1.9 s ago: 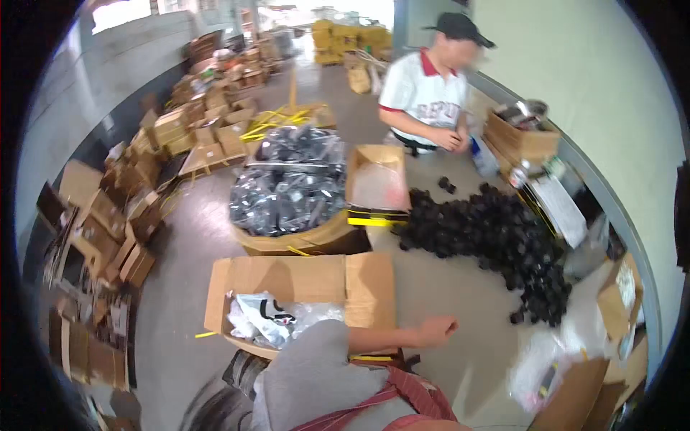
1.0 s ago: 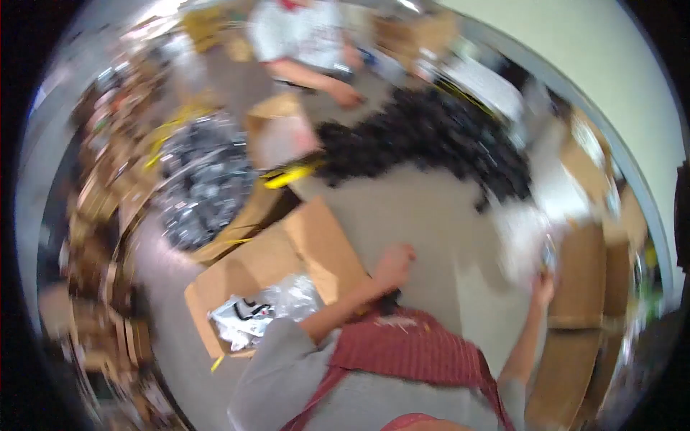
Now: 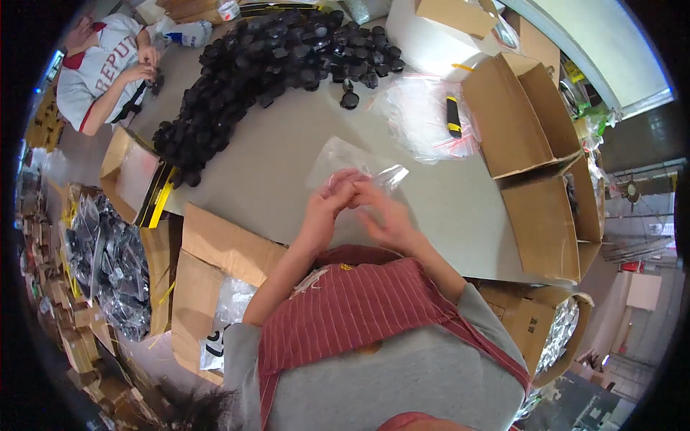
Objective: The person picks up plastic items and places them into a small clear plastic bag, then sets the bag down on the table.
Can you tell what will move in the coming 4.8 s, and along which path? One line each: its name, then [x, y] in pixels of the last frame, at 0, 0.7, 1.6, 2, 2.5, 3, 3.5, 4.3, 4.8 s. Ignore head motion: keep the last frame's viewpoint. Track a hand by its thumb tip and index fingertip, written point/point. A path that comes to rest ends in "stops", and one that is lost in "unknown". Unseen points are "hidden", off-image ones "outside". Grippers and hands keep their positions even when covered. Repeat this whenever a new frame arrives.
small clear zip bag: [358, 172] [325, 181] [333, 220] [318, 192] [308, 160] [269, 183] [278, 172] [307, 180] [311, 185]
black plastic clip: hidden hidden hidden hidden hidden [365, 75] [363, 156] [357, 191] [342, 204]
left hand: [356, 192]/[358, 174] [304, 182]/[314, 167] [339, 214]/[341, 223] [319, 208]/[312, 209] [308, 196]/[302, 186] [265, 204]/[262, 202] [290, 195]/[286, 173] [321, 202]/[322, 186] [323, 194]/[324, 188]
right hand: [366, 208]/[359, 190] [370, 189]/[364, 185] [347, 219]/[351, 229] [359, 201]/[358, 191] [332, 171]/[325, 155] [363, 88]/[367, 67] [381, 153]/[369, 146] [361, 178]/[346, 185] [345, 207]/[344, 195]

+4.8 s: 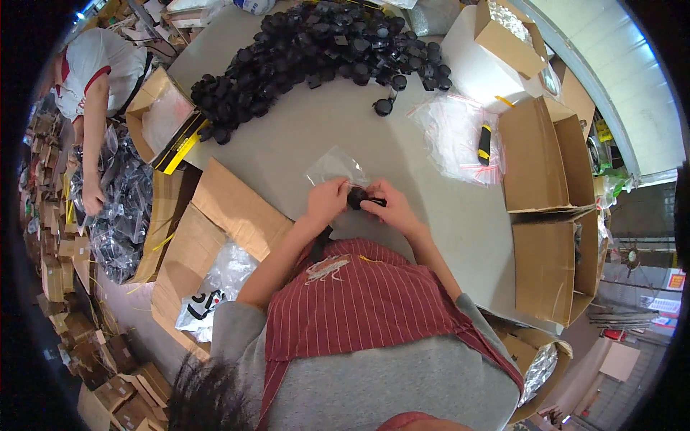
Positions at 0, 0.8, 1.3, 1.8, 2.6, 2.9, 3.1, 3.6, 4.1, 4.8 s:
small clear zip bag: [337, 173] [331, 185] [322, 179] [336, 170] [333, 168] [321, 168] [314, 168] [302, 159] [305, 159] [314, 166]
black plastic clip: [363, 199] [341, 187] [341, 189] [341, 175] [333, 167] [316, 166] [307, 159] [296, 148] [296, 150] [305, 158]
black plastic clip: [384, 106] [384, 106] [384, 106] [384, 106] [384, 106] [384, 106] [384, 106] [384, 106] [344, 190] [327, 172]
left hand: [347, 185]/[349, 180] [356, 208]/[366, 185] [338, 197]/[335, 174] [342, 203]/[344, 183] [328, 203]/[323, 198] [339, 198]/[336, 189] [334, 197]/[334, 188] [300, 187]/[295, 187] [315, 192]/[309, 193] [332, 198]/[326, 196]
right hand: [366, 203]/[367, 191] [363, 199]/[363, 190] [356, 208]/[348, 195] [342, 200]/[341, 194] [344, 208]/[335, 182] [335, 202]/[325, 174] [326, 193]/[312, 166] [367, 120]/[366, 109] [352, 175]/[348, 180] [342, 192]/[334, 173]

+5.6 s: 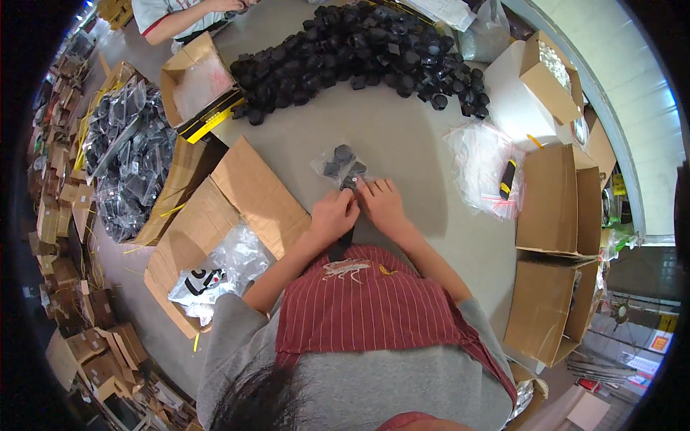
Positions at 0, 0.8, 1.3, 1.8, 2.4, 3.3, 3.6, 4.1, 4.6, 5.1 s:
small clear zip bag: [342, 169] [334, 172] [347, 178] [347, 173] [352, 173] [354, 169] [355, 166] [363, 167] [364, 169] [360, 205]
black plastic clip: [339, 159] [331, 164] [352, 165] [350, 161] [357, 162] [355, 159] [356, 156] [365, 156] [362, 155] hidden
left hand: [354, 203]/[350, 200] [350, 202]/[346, 197] [326, 199]/[338, 172] [329, 182]/[324, 164] [336, 163]/[328, 152] [347, 193]/[344, 184] [346, 186]/[342, 183] [346, 183]/[343, 180] [353, 192]/[345, 186] [338, 188]/[332, 186]
right hand: [363, 199]/[358, 179] [343, 183]/[342, 175] [349, 187]/[360, 191] [353, 182]/[358, 174] [350, 190]/[354, 179] [358, 198]/[351, 180] [361, 199]/[352, 175] [362, 189]/[359, 168] [387, 209]/[378, 192] [390, 203]/[388, 198]

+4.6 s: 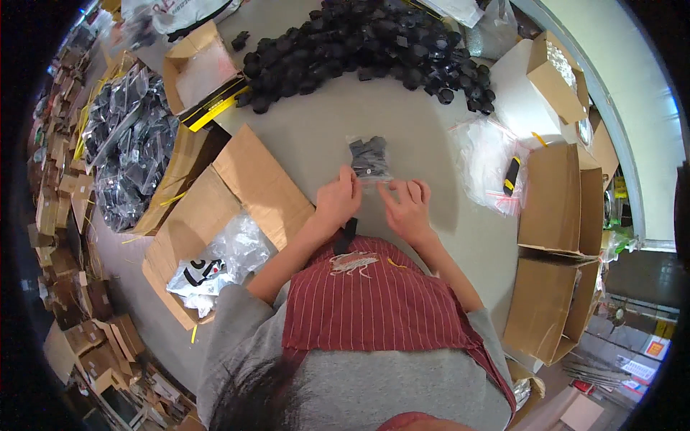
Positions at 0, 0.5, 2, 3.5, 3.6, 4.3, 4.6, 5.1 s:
small clear zip bag: [370, 161] [366, 196] [370, 217] [434, 225] [436, 225] hidden hidden hidden
left hand: [358, 184]/[350, 177] [345, 178]/[338, 176] [370, 197]/[369, 194] [412, 189]/[410, 186] [414, 188]/[412, 186] [356, 185]/[357, 179] [356, 187]/[359, 177] [382, 190]/[382, 177]
right hand: [392, 202]/[384, 184] [396, 195]/[395, 190] [379, 208]/[383, 204] [455, 248]/[457, 244] [457, 249]/[459, 244] [555, 230]/[560, 224] [513, 200]/[516, 200] [513, 202]/[517, 202]

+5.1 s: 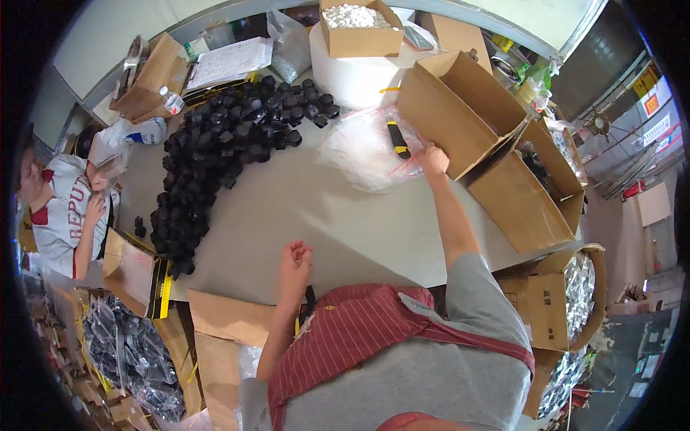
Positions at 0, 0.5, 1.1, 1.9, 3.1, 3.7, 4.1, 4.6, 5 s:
small clear zip bag: [379, 154] [321, 231] [293, 232] [297, 281] [236, 243] [256, 241] [263, 246] [273, 246] [267, 254]
black plastic clip: [293, 138] [293, 138] [293, 138] [293, 138] [293, 138] [294, 167] [299, 191] [299, 259] [295, 256]
left hand: [307, 253]/[301, 244] [336, 241]/[338, 233] [284, 247]/[297, 239] [314, 267]/[320, 276] [245, 256]/[240, 256] [273, 263]/[266, 248] [282, 264]/[278, 254] [291, 258]/[288, 250] [295, 258]/[290, 244]
right hand: [421, 150]/[425, 145] [347, 252]/[350, 250] [330, 228]/[326, 227] [316, 275]/[321, 276] [282, 207]/[267, 189] [307, 182]/[299, 171] [305, 201]/[306, 184] [315, 269]/[305, 249] [310, 266]/[300, 246]

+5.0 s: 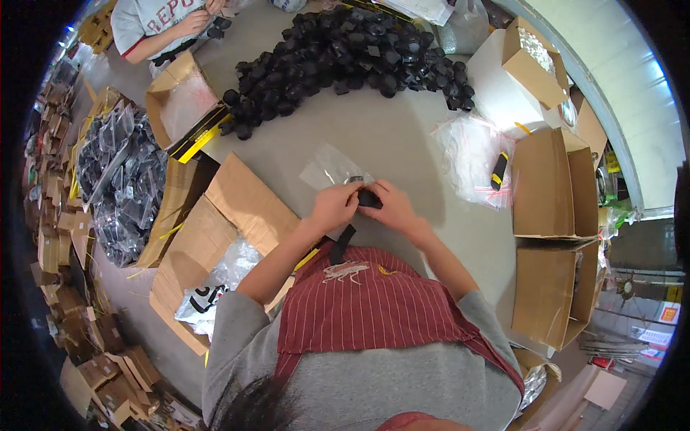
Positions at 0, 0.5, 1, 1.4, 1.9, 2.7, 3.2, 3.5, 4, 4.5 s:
small clear zip bag: [334, 172] [325, 170] [309, 181] [322, 167] [331, 172] [341, 167] [345, 168] [344, 170] [350, 177] [351, 178]
black plastic clip: [364, 194] [348, 187] [326, 179] [331, 182] [326, 170] [337, 155] [338, 153] [339, 156] [341, 167] [342, 170]
black plastic clip: hidden hidden hidden hidden hidden [388, 87] [386, 164] [392, 193] [366, 211] [372, 208]
left hand: [356, 195]/[362, 180] [344, 193]/[348, 175] [337, 199]/[341, 173] [324, 194]/[323, 179] [340, 206]/[335, 201] [332, 192]/[325, 192] [334, 193]/[328, 193] [339, 196]/[332, 197] [357, 204]/[350, 203] [360, 208]/[356, 206]
right hand: [363, 212]/[367, 188] [362, 204]/[356, 181] [349, 195]/[351, 183] [341, 202]/[342, 184] [331, 187]/[339, 186] [385, 106]/[389, 78] [389, 183]/[383, 172] [395, 198]/[390, 185] [375, 199]/[364, 204] [376, 198]/[371, 202]

